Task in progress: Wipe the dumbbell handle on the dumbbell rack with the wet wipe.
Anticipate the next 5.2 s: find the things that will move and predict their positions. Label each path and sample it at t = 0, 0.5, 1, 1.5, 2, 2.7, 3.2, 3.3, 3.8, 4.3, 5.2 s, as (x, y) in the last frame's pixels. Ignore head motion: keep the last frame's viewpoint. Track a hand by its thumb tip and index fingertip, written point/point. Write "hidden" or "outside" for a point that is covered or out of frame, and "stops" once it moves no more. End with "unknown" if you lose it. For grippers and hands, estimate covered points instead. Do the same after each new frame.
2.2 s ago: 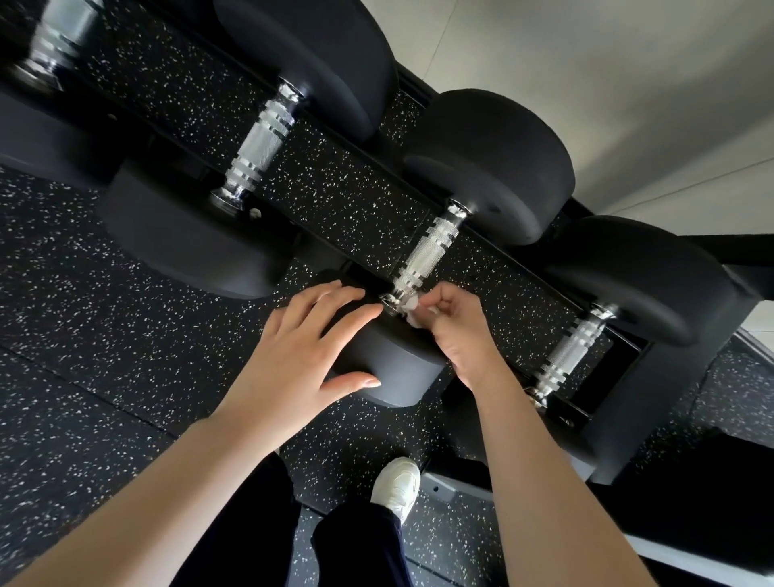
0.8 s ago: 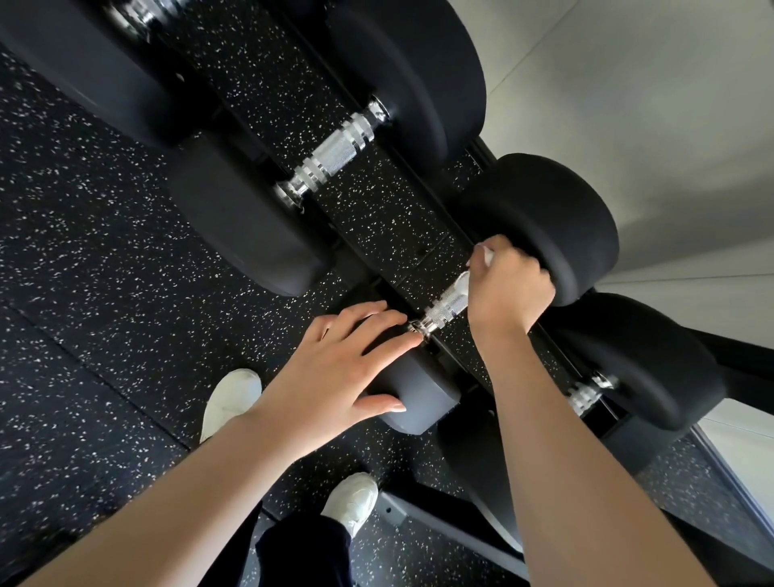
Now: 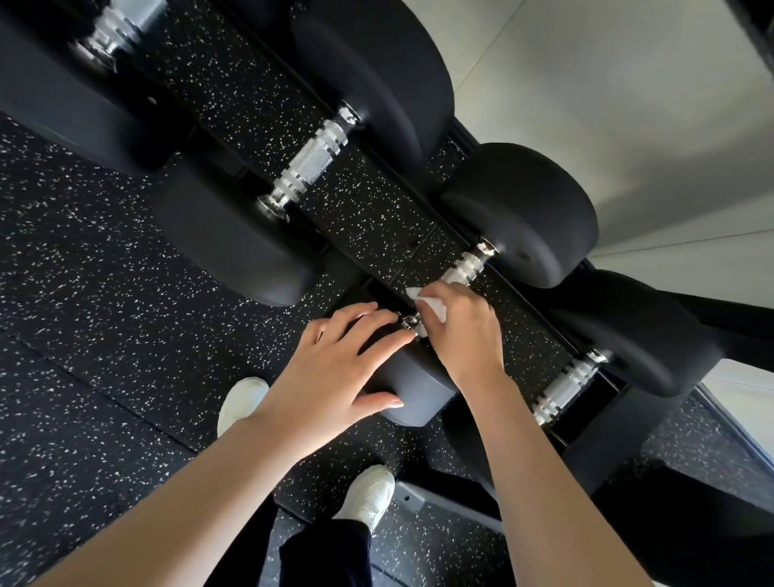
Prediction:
white wet wipe: (428, 304) (438, 324) (485, 349) (441, 281) (373, 192) (348, 115) (291, 179) (275, 194) (283, 199) (342, 130) (353, 145)
left hand: (397, 397)/(404, 330) (396, 398)/(403, 331) (397, 401)/(405, 330) (339, 351)/(334, 280) (262, 283)/(247, 208) (223, 242)/(231, 179) (216, 242)/(220, 173) (221, 232)/(220, 173) (248, 229)/(223, 170) stops
right hand: (420, 299)/(420, 292) (432, 319)/(433, 311) (484, 342)/(487, 341) (448, 260)/(447, 261) (372, 174)/(375, 170) (347, 115)/(356, 112) (282, 179)/(285, 172) (272, 200)/(272, 190) (283, 198)/(285, 195) (351, 123)/(356, 122) (353, 139)/(358, 138)

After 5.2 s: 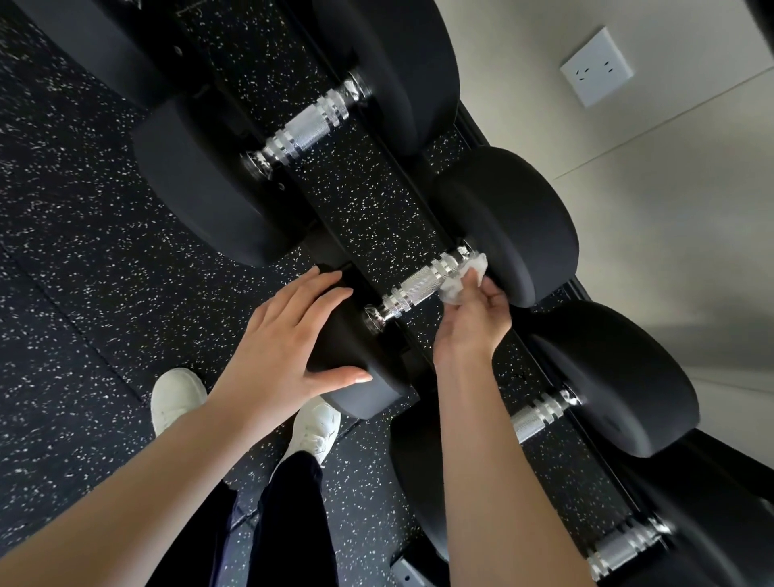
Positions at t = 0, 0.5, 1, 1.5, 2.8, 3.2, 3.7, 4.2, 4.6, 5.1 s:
white wet wipe: (463, 276) (405, 321) (382, 306) (391, 294) (443, 267) (352, 159) (348, 83) (309, 103) (263, 157) (294, 163)
left hand: (370, 369)/(352, 290) (369, 368)/(351, 291) (369, 369)/(352, 291) (368, 367)/(350, 290) (367, 354)/(345, 289) (273, 235)/(259, 169) (204, 191)/(215, 133) (202, 181)/(220, 136) (202, 176)/(221, 131) (204, 176)/(222, 128)
right hand: (464, 272)/(469, 271) (403, 321)/(408, 320) (379, 303)/(380, 295) (387, 276)/(394, 276) (449, 261)/(452, 264) (363, 153)/(367, 153) (350, 87)/(357, 89) (310, 107)/(318, 103) (258, 162)/(265, 155) (300, 165)/(303, 151)

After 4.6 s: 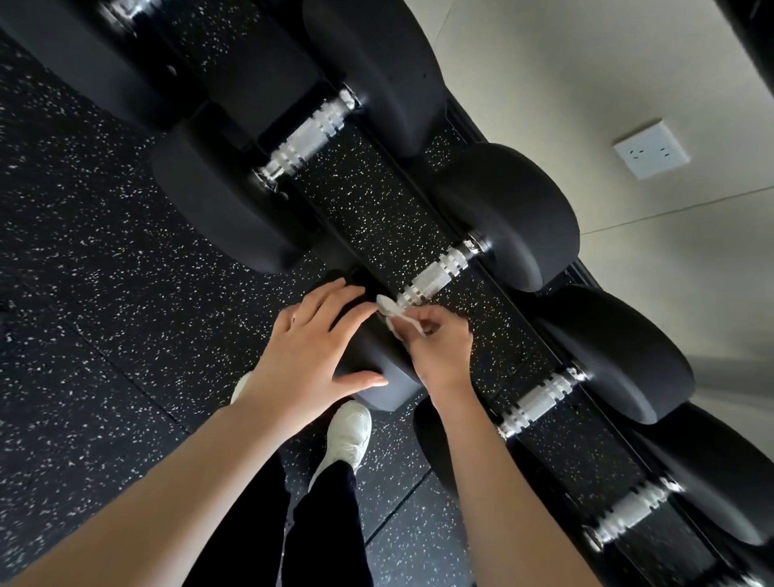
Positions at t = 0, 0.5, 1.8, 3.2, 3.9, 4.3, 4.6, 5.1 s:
white wet wipe: (398, 315) (421, 312) (429, 304) (458, 253) (410, 295) (413, 324) (398, 314) (395, 306)
right hand: (392, 318)/(401, 315) (424, 311)/(430, 303) (432, 306)/(439, 301) (458, 274)/(472, 260) (407, 323)/(419, 305) (419, 330)/(421, 323) (411, 311)/(403, 302) (390, 308)/(396, 287)

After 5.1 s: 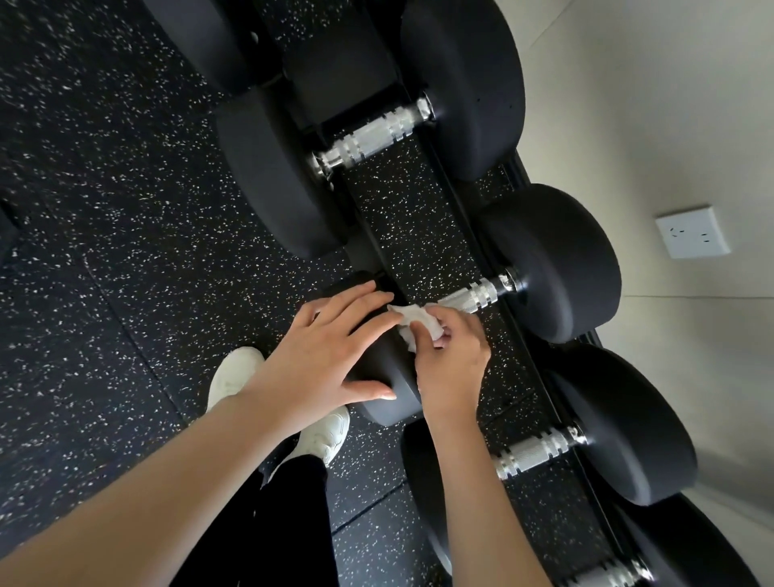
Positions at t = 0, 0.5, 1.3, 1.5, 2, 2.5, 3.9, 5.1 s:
white wet wipe: (416, 322) (408, 307) (481, 265) (488, 268) (460, 251) (410, 134) (367, 166) (356, 176)
left hand: (394, 388)/(396, 314) (395, 387)/(395, 314) (397, 387)/(397, 315) (396, 388)/(396, 316) (401, 327)/(387, 266) (313, 186)/(297, 124) (297, 177)/(297, 136) (299, 175)/(299, 133)
right hand: (412, 322)/(422, 304) (410, 297)/(418, 301) (491, 263)/(496, 268) (499, 273)/(501, 273) (466, 250)/(466, 249) (415, 126)/(424, 134) (359, 174)/(370, 154) (341, 178)/(351, 168)

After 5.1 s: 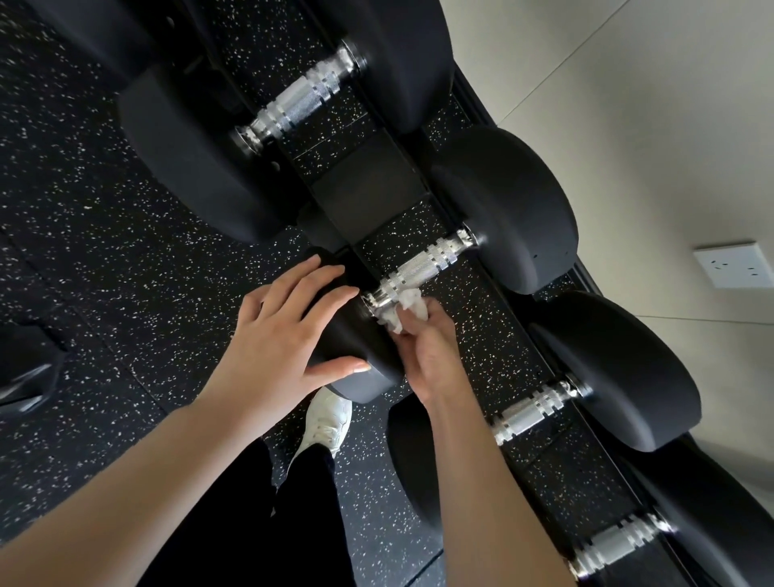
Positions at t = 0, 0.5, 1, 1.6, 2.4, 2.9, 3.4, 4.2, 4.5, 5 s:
white wet wipe: (405, 309) (374, 286) (371, 266) (442, 224) (328, 125) (345, 58) (261, 136) (354, 83) (324, 116) (277, 130)
left hand: (366, 356)/(351, 294) (366, 359)/(351, 285) (365, 354)/(344, 284) (369, 356)/(346, 285) (215, 173)/(192, 108) (201, 146)/(195, 97) (199, 150)/(192, 92) (203, 148)/(197, 93) stops
right hand: (390, 312)/(400, 303) (370, 285)/(369, 283) (374, 261)/(384, 270) (448, 228)/(458, 231) (325, 121)/(335, 117) (335, 61)/(351, 57) (256, 138)/(264, 136) (333, 84)/(354, 76) (311, 121)/(318, 110) (274, 136)/(271, 131)

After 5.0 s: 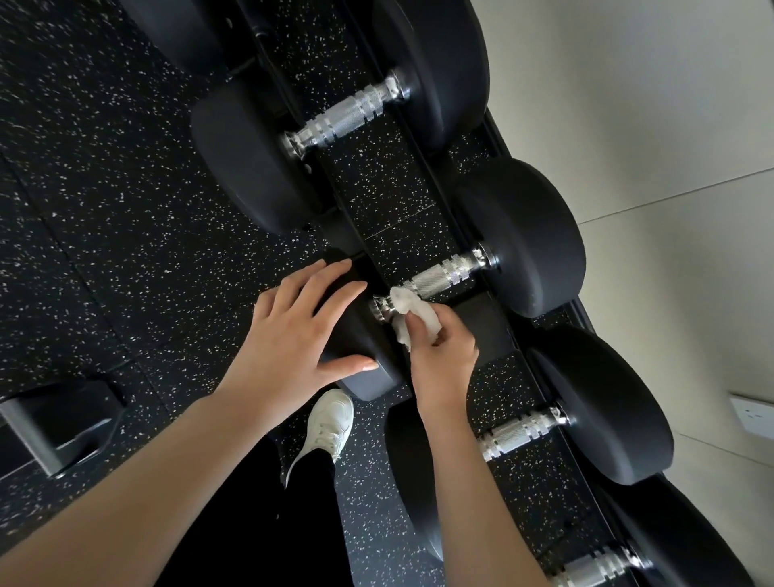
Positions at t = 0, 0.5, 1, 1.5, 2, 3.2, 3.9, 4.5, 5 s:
white wet wipe: (414, 312) (384, 289) (394, 287) (432, 271) (462, 259) (367, 127) (360, 80) (310, 152) (359, 117)
left hand: (375, 356)/(359, 285) (374, 357)/(360, 283) (373, 354)/(359, 282) (374, 357)/(358, 285) (375, 357)/(360, 285) (255, 174)/(238, 108) (257, 171)/(247, 99) (260, 168)/(247, 91) (260, 163)/(249, 87)
right hand: (410, 316)/(408, 312) (379, 286)/(386, 292) (385, 282)/(384, 278) (434, 251)/(437, 251) (459, 248)/(468, 246) (364, 128)/(369, 110) (360, 87)/(361, 72) (312, 168)/(308, 148) (367, 124)/(371, 112)

